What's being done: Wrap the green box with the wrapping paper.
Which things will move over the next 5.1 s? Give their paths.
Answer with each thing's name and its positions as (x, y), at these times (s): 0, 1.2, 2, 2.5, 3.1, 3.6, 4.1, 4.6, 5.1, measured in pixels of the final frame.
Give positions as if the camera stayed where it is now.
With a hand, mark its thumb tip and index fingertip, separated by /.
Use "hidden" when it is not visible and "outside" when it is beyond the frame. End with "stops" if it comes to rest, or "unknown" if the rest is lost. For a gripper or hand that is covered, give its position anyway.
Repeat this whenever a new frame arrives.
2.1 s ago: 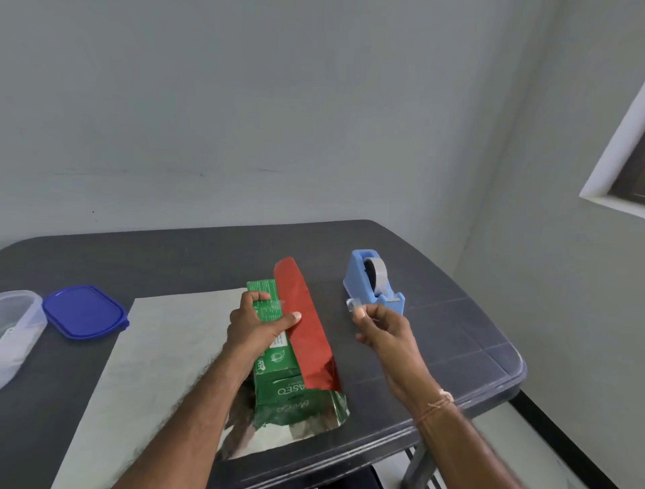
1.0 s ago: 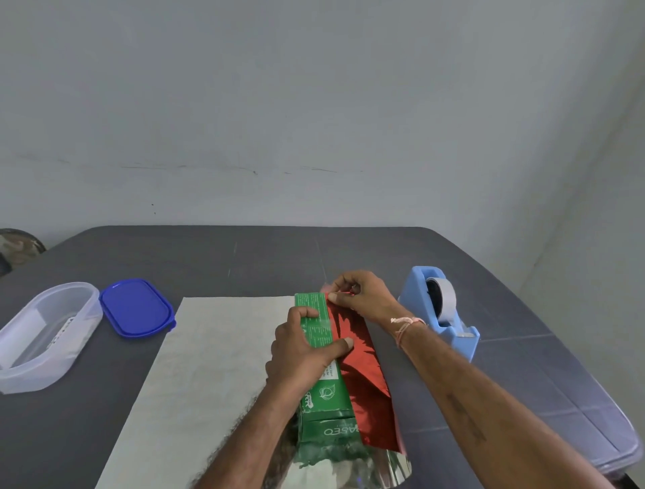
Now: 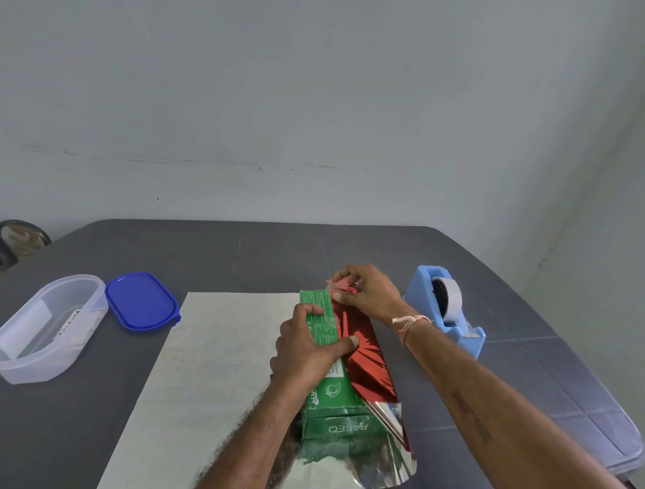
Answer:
red and silver wrapping paper: (246, 385) (244, 385) (245, 384) (246, 384) (246, 385) (240, 384) (240, 375) stops
right hand: (327, 294)/(332, 280) (332, 284)/(343, 270) (335, 287)/(331, 284) (341, 287)/(332, 288) (356, 290)/(327, 292) (383, 298)/(369, 287) (466, 315)/(464, 329) (461, 325)/(469, 327) (466, 327)/(468, 333)

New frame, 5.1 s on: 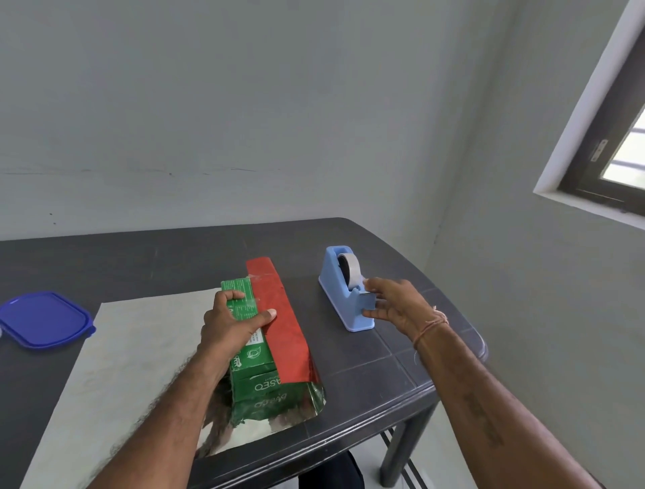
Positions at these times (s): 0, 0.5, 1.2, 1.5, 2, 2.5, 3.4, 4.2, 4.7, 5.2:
piece of clear tape: hidden (369, 294) (371, 319) (340, 312) (274, 342) (273, 350) stops
right hand: (361, 287)/(365, 292) (369, 296)/(373, 306) (370, 316)/(370, 327) (342, 319)/(340, 330) (282, 344)/(283, 339) (278, 346)/(280, 343) (270, 355)/(275, 346) (273, 349)/(270, 329) (278, 328)/(278, 315) (278, 381)/(280, 355)

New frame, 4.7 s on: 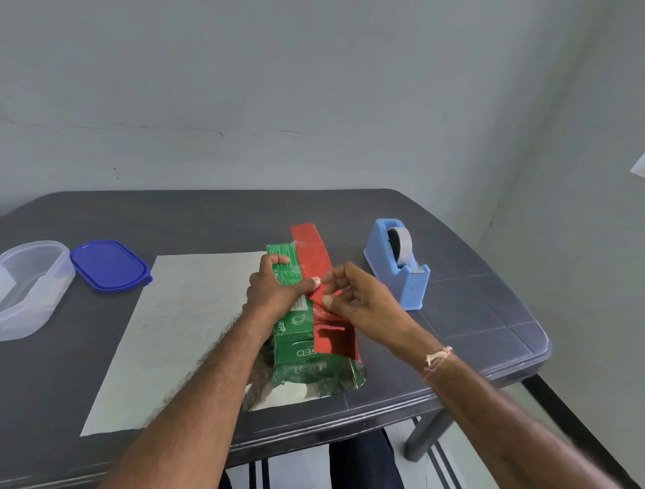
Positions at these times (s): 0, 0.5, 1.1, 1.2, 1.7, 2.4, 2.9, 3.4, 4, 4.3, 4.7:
red and silver wrapping paper: (215, 325) (215, 325) (215, 324) (215, 325) (215, 325) (214, 325) (215, 324) (216, 324) (244, 329) (239, 328) (237, 327)
left hand: (323, 279)/(289, 261) (324, 279)/(290, 261) (321, 279)/(289, 264) (321, 279)/(290, 264) (321, 280)/(290, 262) (320, 281)/(289, 261) (321, 280)/(289, 261) (323, 273)/(290, 262) (196, 303)/(143, 300) (178, 319)/(116, 321) (179, 318)/(124, 319)
right hand: (323, 297)/(324, 285) (321, 351)/(325, 325) (327, 344)/(330, 340) (319, 348)/(325, 343) (317, 303)/(329, 305) (299, 314)/(321, 306) (299, 316)/(325, 297) (308, 310)/(328, 277) (283, 311)/(321, 263) stops

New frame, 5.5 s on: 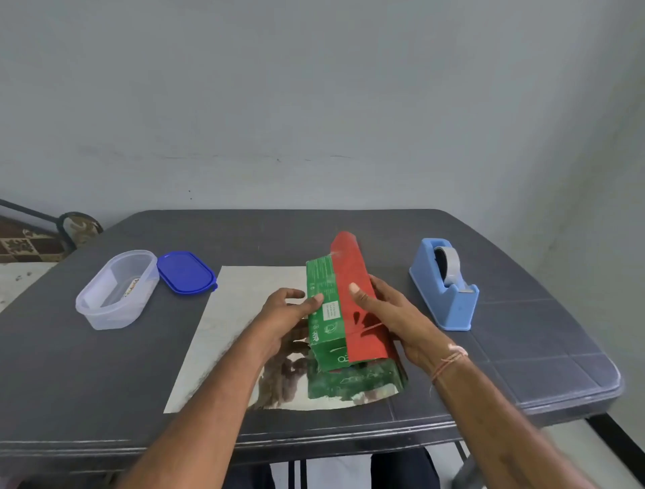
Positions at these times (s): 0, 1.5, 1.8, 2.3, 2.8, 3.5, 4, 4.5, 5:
green box: (329, 314) (261, 337) (260, 331) (238, 333) (301, 321) (262, 329) (284, 341) (294, 336) (301, 332)
red and silver wrapping paper: (287, 338) (255, 333) (256, 328) (237, 325) (298, 311) (260, 321) (282, 335) (294, 327) (299, 322)
left hand: (325, 299)/(310, 298) (231, 293)/(232, 328) (234, 303)/(233, 317) (219, 283)/(197, 313) (284, 287)/(292, 305) (246, 290)/(236, 270) (267, 318)/(268, 303) (282, 312)/(275, 293) (284, 309)/(276, 290)
right hand: (348, 290)/(353, 279) (246, 290)/(256, 269) (281, 291)/(268, 308) (264, 271)/(247, 292) (305, 258)/(291, 279) (271, 300)/(262, 283) (291, 314)/(279, 300) (314, 313)/(317, 285) (325, 301)/(313, 303)

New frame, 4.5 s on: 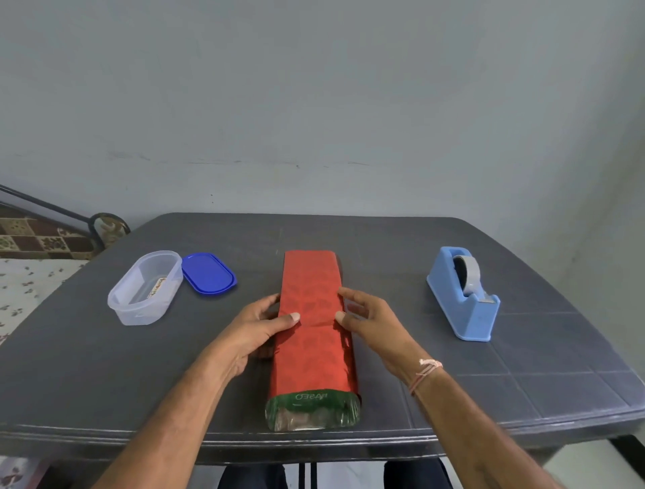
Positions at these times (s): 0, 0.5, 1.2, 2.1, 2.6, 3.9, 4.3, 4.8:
green box: (312, 340) (320, 336) (334, 328) (346, 321) stops
red and silver wrapping paper: (312, 331) (318, 326) (331, 316) (344, 307) stops
blue tape dispenser: (463, 293) (463, 293) (463, 293) (463, 293) (463, 292) (430, 283) stops
left hand: (302, 316)/(295, 296) (304, 313)/(296, 293) (314, 301)/(316, 284) (335, 299)/(333, 277) (337, 293)/(334, 271) stops
right hand: (333, 317)/(336, 290) (344, 306)/(332, 308) (324, 300)/(331, 274) (367, 286)/(371, 269) (457, 301)/(485, 300) (445, 282)/(448, 286) (446, 294)/(451, 300) (449, 300)/(448, 309)

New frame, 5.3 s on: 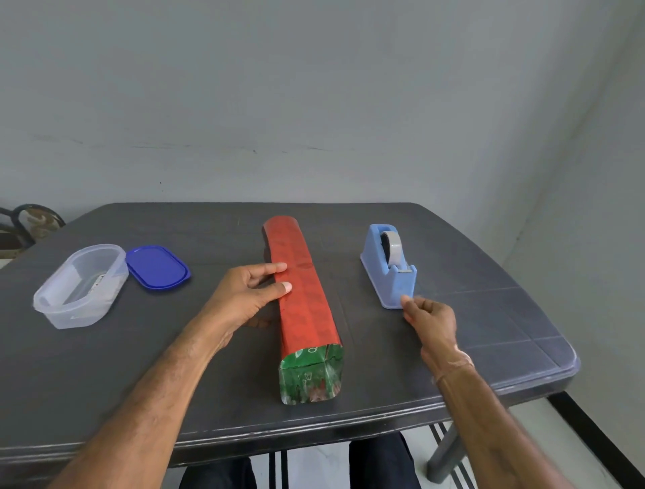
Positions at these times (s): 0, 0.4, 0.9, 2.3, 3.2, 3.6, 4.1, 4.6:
piece of clear tape: (405, 295) (324, 264) (288, 256) (295, 268) stops
left hand: (293, 281)/(290, 259) (294, 281)/(290, 255) (295, 284)/(289, 253) (294, 283)/(289, 249) (295, 280)/(288, 248) (295, 279)/(289, 249) (293, 278)/(289, 254) (300, 290)/(293, 273)
right hand: (401, 302)/(400, 312) (327, 259)/(335, 273) (287, 257)/(306, 259) (306, 265)/(326, 258) (400, 264)/(404, 267) (402, 273)/(403, 277) (405, 278)/(403, 289) (406, 282)/(405, 293)

